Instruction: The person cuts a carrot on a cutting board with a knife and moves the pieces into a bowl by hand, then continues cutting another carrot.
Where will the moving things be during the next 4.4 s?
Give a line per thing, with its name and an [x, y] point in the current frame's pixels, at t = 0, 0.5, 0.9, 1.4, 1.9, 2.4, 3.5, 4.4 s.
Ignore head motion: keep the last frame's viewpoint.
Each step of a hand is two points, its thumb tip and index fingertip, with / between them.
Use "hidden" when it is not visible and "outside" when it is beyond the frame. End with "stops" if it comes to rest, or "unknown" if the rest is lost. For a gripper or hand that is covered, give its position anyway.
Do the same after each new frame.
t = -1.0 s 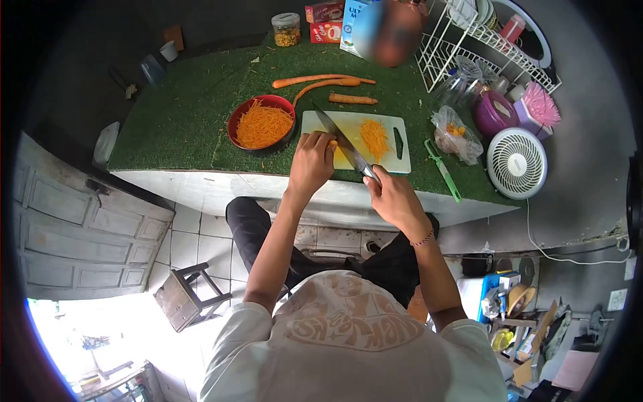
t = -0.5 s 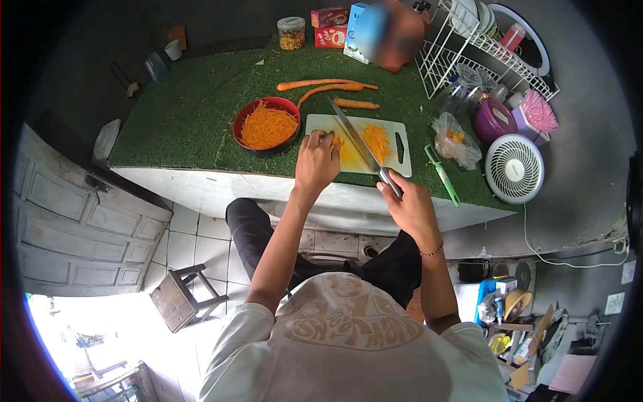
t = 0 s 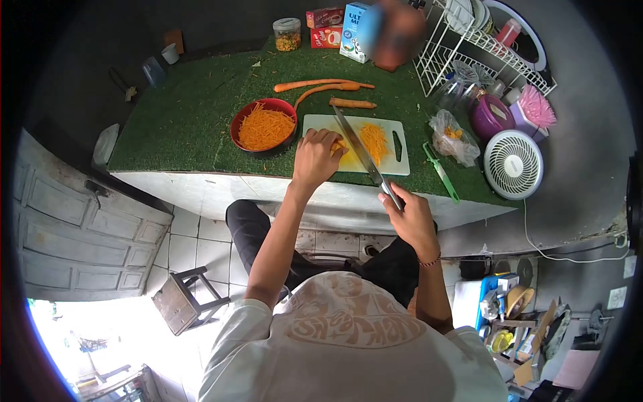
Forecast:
large kitchen knife: [363, 154] [363, 160] [359, 156] [356, 156] [350, 153] [351, 150] stops
left hand: [342, 149]/[338, 140] [341, 160]/[339, 153] stops
right hand: [382, 196]/[387, 189] [375, 200]/[380, 197] [372, 195]/[378, 195] [370, 192]/[374, 187] [364, 188]/[366, 179] [365, 187]/[366, 182] [365, 181]/[366, 177] [362, 179]/[362, 178]

